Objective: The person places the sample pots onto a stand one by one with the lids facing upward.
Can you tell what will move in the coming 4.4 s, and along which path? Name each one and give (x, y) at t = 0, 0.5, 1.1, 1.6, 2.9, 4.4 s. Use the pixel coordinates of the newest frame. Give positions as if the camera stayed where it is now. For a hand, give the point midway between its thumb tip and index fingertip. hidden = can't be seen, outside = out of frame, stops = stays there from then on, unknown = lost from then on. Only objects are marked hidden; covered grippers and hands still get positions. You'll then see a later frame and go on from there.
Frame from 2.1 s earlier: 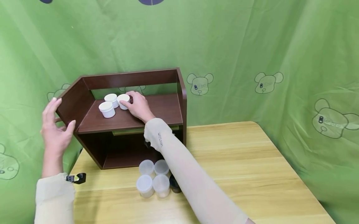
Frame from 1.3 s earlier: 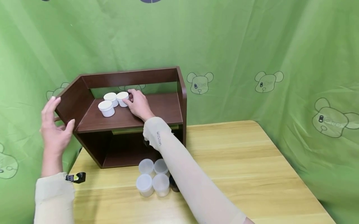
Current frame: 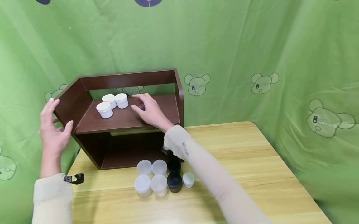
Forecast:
small white sample pot: (188, 180) (188, 180) (188, 180) (188, 180) (189, 179) (173, 158)
right hand: (142, 101) (164, 121) (189, 149) (194, 167) (195, 179) (178, 157)

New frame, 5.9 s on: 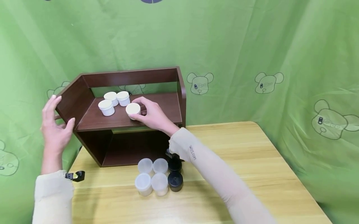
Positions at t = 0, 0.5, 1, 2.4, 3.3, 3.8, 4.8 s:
small white sample pot: (134, 111) (126, 105) (124, 106) stops
right hand: (140, 110) (134, 102) (132, 103) (134, 102) (135, 102) (141, 117) (178, 157)

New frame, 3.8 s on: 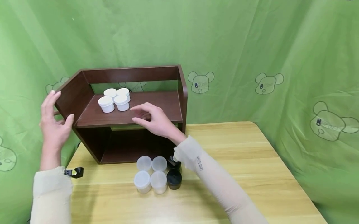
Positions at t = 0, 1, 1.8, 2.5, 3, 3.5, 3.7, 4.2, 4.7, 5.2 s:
black sample pot: (174, 164) (174, 164) (174, 164) (175, 164) (175, 165) (175, 161) (175, 159) (173, 155) (165, 146) (156, 133)
right hand: (142, 115) (177, 155) (180, 162) (181, 161) (182, 162) (182, 157) (182, 156) (180, 150) (172, 142) (164, 128)

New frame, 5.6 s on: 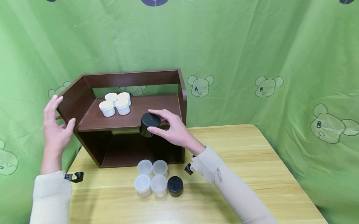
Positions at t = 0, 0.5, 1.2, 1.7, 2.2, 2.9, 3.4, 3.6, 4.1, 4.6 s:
black sample pot: (150, 124) (145, 110) (140, 101) (138, 100) stops
right hand: (158, 119) (153, 104) (146, 96) (145, 95) (146, 94) (147, 94) (148, 94) (149, 96) (152, 125) (164, 159)

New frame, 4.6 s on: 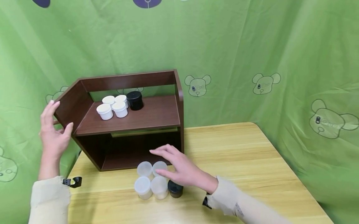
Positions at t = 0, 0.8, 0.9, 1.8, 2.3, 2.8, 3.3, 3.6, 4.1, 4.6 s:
black sample pot: (175, 189) (175, 189) (175, 189) (176, 187) (177, 183) (177, 171) (175, 156) (168, 151) (149, 134) (138, 118)
right hand: (163, 160) (182, 178) (182, 178) (182, 184) (183, 181) (183, 169) (181, 154) (174, 149) (156, 132) (146, 116)

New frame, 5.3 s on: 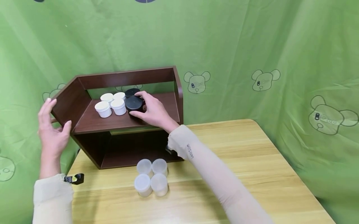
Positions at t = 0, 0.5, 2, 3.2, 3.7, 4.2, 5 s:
right hand: (142, 104) (138, 103) (141, 102) (153, 148) (164, 157) (168, 165) (169, 162)

